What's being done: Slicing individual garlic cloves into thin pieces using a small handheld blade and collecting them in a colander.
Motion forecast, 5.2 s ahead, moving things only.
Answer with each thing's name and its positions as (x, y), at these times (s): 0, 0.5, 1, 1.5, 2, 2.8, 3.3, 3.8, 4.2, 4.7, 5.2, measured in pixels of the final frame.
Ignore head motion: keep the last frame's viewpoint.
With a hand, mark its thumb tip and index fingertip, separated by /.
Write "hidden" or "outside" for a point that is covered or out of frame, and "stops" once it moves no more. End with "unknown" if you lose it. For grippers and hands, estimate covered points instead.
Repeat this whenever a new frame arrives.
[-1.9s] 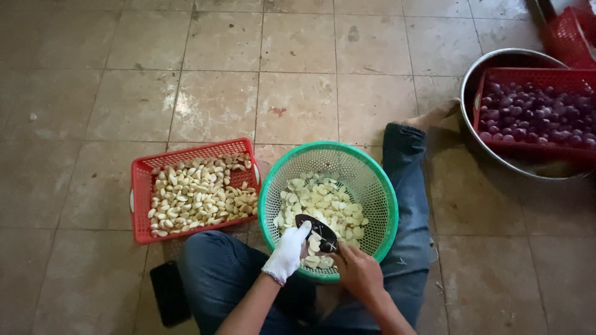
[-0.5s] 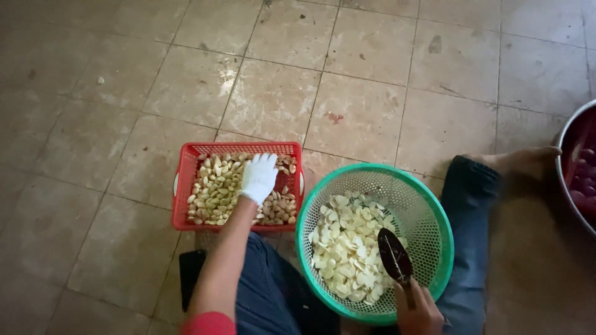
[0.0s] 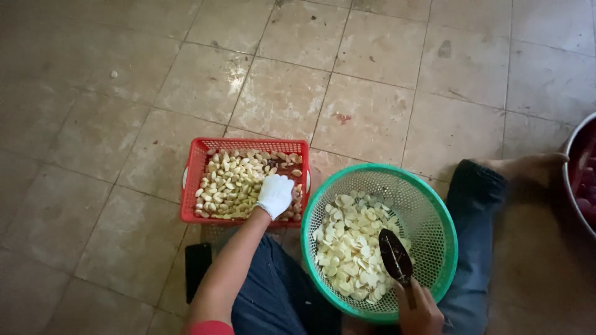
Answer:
small dark handheld slicer blade: (396, 258) (397, 257) (374, 252) (348, 257) (347, 278) (355, 270) (355, 272) (357, 270) (346, 276) (358, 271) (356, 268)
peeled garlic clove: hidden hidden (351, 277) hidden hidden (350, 279) (348, 278) (351, 277) (341, 283) (350, 274) (350, 275)
left hand: (292, 187)/(288, 188) (290, 185)/(292, 178) (346, 285)/(352, 265) (352, 298)/(363, 299) (323, 259)/(342, 253) (347, 264)/(348, 281) (343, 259)/(352, 268) (345, 259)/(356, 266) (327, 241)/(360, 242) (345, 261)/(356, 259) (340, 255)/(342, 267)
right hand: (398, 290)/(411, 279) (399, 289)/(414, 283) (364, 281)/(363, 270) (353, 304)/(360, 286) (361, 314)/(366, 302) (368, 305)/(377, 290) (368, 305)/(379, 289) (371, 303)/(380, 290) (356, 313)/(364, 300) (366, 305)/(378, 291) (364, 304)/(376, 290)

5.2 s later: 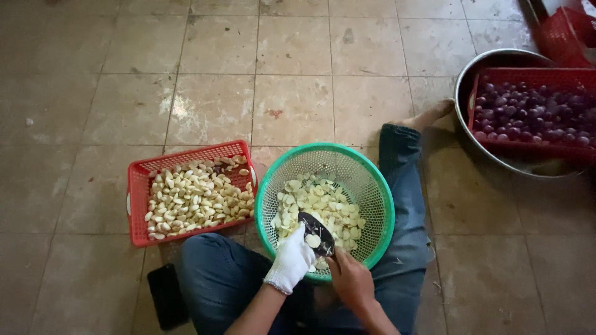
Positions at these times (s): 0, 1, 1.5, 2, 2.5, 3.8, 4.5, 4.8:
small dark handheld slicer blade: (317, 234) (313, 250) (324, 233) (341, 228) (346, 225) (313, 233) (316, 228) (320, 220)
peeled garlic clove: (312, 241) (310, 257) hidden hidden hidden hidden hidden hidden
left hand: (301, 226)/(303, 236) (286, 218)/(311, 216) (319, 244)/(325, 234) (300, 231)/(299, 226) (224, 182)/(222, 184) (295, 231)/(305, 248) (315, 246)/(307, 226) (303, 229)/(315, 223)
right hand: (329, 261)/(337, 247) (328, 278)/(333, 264) (340, 259)/(347, 247) (352, 258)/(359, 243) (352, 253)/(362, 240) (325, 261)/(330, 251) (327, 254)/(332, 253) (330, 245)/(336, 243)

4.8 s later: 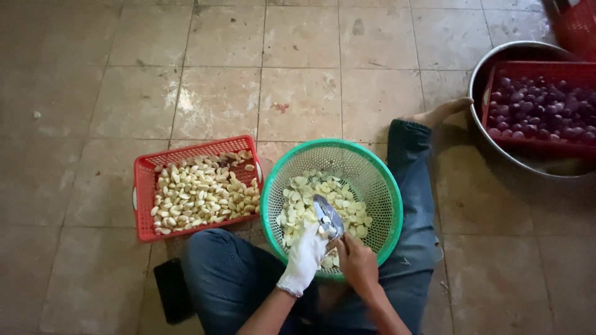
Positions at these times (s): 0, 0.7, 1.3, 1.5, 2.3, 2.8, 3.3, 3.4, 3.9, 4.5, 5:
small dark handheld slicer blade: (328, 217) (323, 220) (327, 211) (343, 214) (348, 217) (337, 213) (319, 229) (321, 225) (312, 235) (320, 221) (312, 237)
left hand: (310, 226)/(322, 220) (301, 221)/(309, 226) (336, 247)/(340, 222) (323, 248)/(325, 238) (248, 170)/(247, 171) (321, 245)/(324, 231) (326, 259)/(333, 263) (324, 254)/(332, 251) (293, 231)/(305, 221) (301, 229)/(312, 222) (289, 218)/(302, 206)
right hand: (338, 242)/(343, 240) (337, 246)/(343, 235) (341, 244)/(350, 228) (353, 241)/(362, 226) (354, 245)/(366, 236) (330, 245)/(328, 241) (334, 267)/(337, 266) (334, 264)/(337, 251) (326, 262)/(333, 247) (330, 247)/(338, 243) (323, 267)/(330, 254)

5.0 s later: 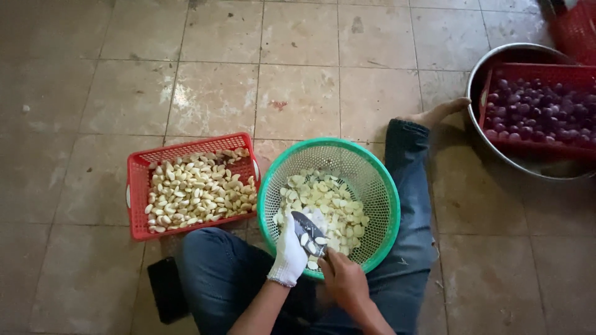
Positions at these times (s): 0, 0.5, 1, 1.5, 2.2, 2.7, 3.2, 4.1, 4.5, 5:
small dark handheld slicer blade: (310, 234) (315, 221) (328, 216) (327, 221) (348, 215) (332, 219) (312, 230) (309, 241) (308, 237) (316, 217)
left hand: (287, 214)/(300, 202) (290, 215)/(307, 216) (331, 240)/(330, 217) (325, 251)/(330, 232) (224, 172)/(223, 174) (310, 244)/(316, 232) (317, 259)/(324, 253) (288, 225)/(303, 219) (286, 218)/(298, 208) (292, 220)/(315, 214)
right hand: (321, 263)/(328, 250) (328, 246)/(335, 233) (343, 244)/(348, 227) (341, 249)/(347, 236) (355, 246)/(365, 234) (325, 263)/(333, 249) (327, 266)/(328, 248) (321, 269)/(327, 256) (318, 264)/(325, 252) (327, 242)/(333, 242)

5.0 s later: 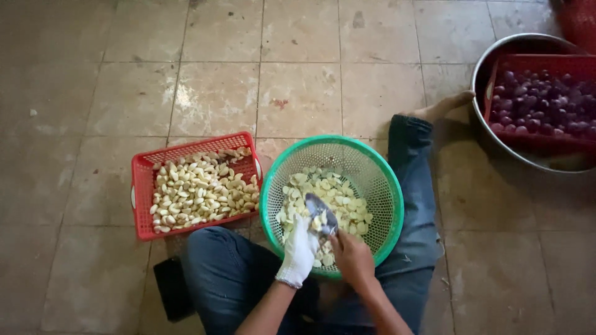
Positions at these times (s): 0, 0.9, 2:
left hand: (298, 217)/(320, 212) (306, 217)/(318, 210) (316, 230)/(314, 219)
right hand: (333, 239)/(339, 239) (334, 246)/(340, 244) (341, 233)/(353, 222)

